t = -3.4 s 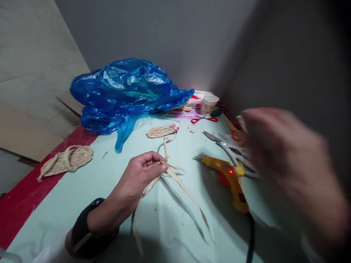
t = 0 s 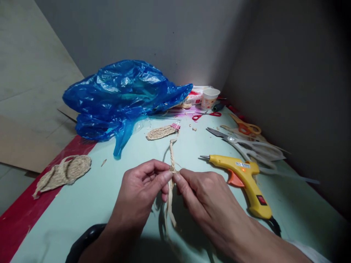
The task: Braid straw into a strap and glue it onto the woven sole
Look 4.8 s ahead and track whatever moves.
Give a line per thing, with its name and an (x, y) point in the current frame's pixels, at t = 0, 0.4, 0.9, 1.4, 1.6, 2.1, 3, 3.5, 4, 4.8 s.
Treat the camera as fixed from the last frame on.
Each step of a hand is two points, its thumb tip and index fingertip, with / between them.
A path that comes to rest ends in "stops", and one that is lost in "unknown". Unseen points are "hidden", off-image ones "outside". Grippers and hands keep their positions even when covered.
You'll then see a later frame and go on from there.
left hand: (174, 170)/(172, 173) (179, 170)/(175, 173) (177, 171)/(175, 177) (171, 169)/(170, 175) (167, 168)/(170, 177) (171, 189)/(181, 177) (175, 174)/(173, 168) (178, 170)/(179, 175) (180, 167)/(184, 165) (174, 167)/(177, 174)
right hand: (174, 176)/(176, 197) (188, 170)/(185, 173) (174, 174)/(190, 192) (174, 176)/(172, 191) (174, 173)/(174, 187) (172, 167)/(175, 185) (179, 163)/(181, 181) (174, 172)/(166, 180) (183, 174)/(169, 176) (180, 185)/(172, 181)

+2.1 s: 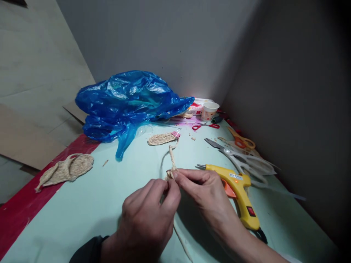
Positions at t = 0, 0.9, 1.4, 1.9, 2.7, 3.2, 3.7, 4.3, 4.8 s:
braided straw strap: (173, 167) (177, 168) (172, 170) (173, 170) (167, 168) (170, 170) (174, 170) (182, 164) (181, 164)
left hand: (168, 193)/(179, 182) (173, 179)/(172, 173) (176, 176)/(177, 180) (178, 173)/(182, 171) (173, 173)/(175, 179) (175, 174)/(175, 184) (174, 173)/(171, 165) (168, 179)/(174, 186) (175, 195)/(183, 192)
right hand: (171, 172)/(173, 189) (177, 169)/(178, 186) (172, 177)/(165, 184) (180, 179)/(167, 181) (176, 190)/(170, 185) (173, 181)/(172, 184) (172, 178)/(174, 197) (177, 171)/(173, 182) (175, 168)/(173, 180)

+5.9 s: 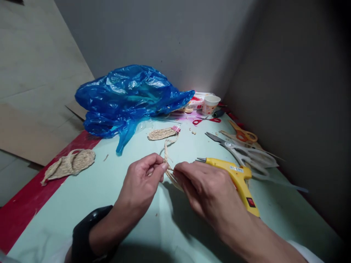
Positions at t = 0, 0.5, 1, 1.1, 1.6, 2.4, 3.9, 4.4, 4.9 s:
braided straw strap: (166, 160) (169, 160) (161, 155) (163, 156) (168, 162) (173, 163) (174, 158) (178, 158) (174, 160)
left hand: (169, 163)/(166, 173) (174, 164)/(172, 171) (167, 157)/(167, 165) (168, 158)/(168, 166) (172, 164)/(168, 177) (176, 166)/(175, 173) (171, 177)/(176, 181) (177, 186)/(185, 182) (177, 165)/(174, 164)
right hand: (179, 175)/(179, 183) (168, 194)/(166, 200) (168, 179)/(165, 168) (170, 172)/(171, 164) (174, 171)/(174, 187) (170, 168)/(170, 173) (173, 162)/(174, 174) (176, 161)/(178, 171) (172, 164)/(174, 177)

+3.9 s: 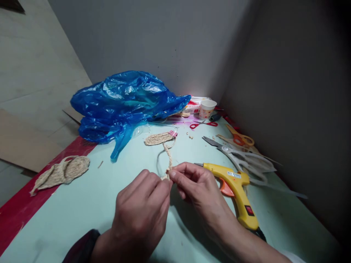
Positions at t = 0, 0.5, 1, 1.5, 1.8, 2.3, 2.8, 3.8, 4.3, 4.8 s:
braided straw strap: (170, 165) (174, 164) (169, 166) (167, 168) (164, 169) (152, 157) (152, 158) (153, 160) (160, 166) (162, 167)
loose straw strand: hidden hidden hidden hidden hidden (233, 136) (227, 139) (176, 160) (171, 178) (172, 179)
left hand: (167, 186)/(172, 189) (173, 195)/(181, 190) (173, 172)/(170, 171) (173, 169)/(165, 174) (168, 166)/(162, 173) (156, 157)/(150, 157) (156, 157)/(150, 162) (157, 158)/(153, 164) (163, 165)/(159, 170) (167, 168)/(162, 172)
right hand: (168, 169)/(170, 182) (172, 168)/(174, 179) (167, 171)/(169, 185) (173, 175)/(172, 163) (174, 179)/(169, 168) (237, 135)/(230, 137) (234, 143)/(235, 147) (176, 161)/(183, 191) (178, 176)/(172, 185) (175, 179)/(174, 190)

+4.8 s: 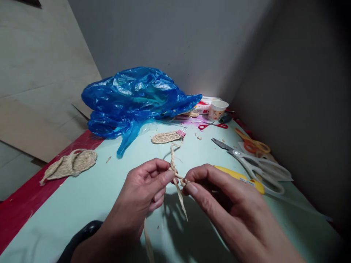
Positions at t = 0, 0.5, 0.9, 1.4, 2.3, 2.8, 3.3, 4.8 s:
braided straw strap: (173, 167) (172, 169) (168, 166) (165, 163) (169, 167) (170, 167) (169, 166) (177, 167)
loose straw strand: (185, 182) (186, 179) (199, 171) (206, 155) (179, 176) (178, 181) hidden hidden
left hand: (179, 169)/(172, 173) (178, 171)/(172, 174) (174, 166)/(168, 170) (171, 165)/(167, 169) (173, 168)/(170, 175) (175, 168)/(171, 173) (175, 168)/(169, 174) (185, 175)/(177, 179)
right hand: (189, 182)/(187, 194) (187, 178)/(185, 185) (198, 166)/(200, 178) (196, 174)/(202, 159) (182, 176)/(183, 187) (180, 183)/(178, 192) (181, 182)/(176, 188) (181, 178)/(186, 192)

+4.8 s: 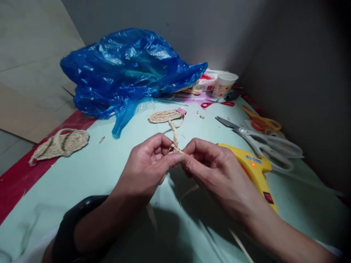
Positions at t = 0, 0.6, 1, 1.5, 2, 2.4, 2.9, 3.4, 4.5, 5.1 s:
braided straw strap: (175, 142) (170, 143) (168, 142) (163, 137) (172, 137) (169, 140) (177, 137) (175, 141) (173, 140) (161, 138)
left hand: (185, 151)/(176, 155) (174, 146)/(171, 160) (171, 146)/(171, 157) (168, 138)/(165, 148) (174, 139)/(171, 143) (177, 139)/(171, 143) (170, 155)/(174, 159) (178, 171)/(182, 175) (173, 148)/(182, 154) (171, 144)/(173, 150)
right hand: (180, 155)/(186, 169) (180, 156)/(178, 162) (181, 158)/(178, 169) (157, 185)/(158, 175) (168, 150)/(166, 160) (173, 150)/(169, 162) (181, 143)/(178, 153) (179, 146)/(175, 152) (178, 159)/(178, 166) (168, 170)/(166, 169)

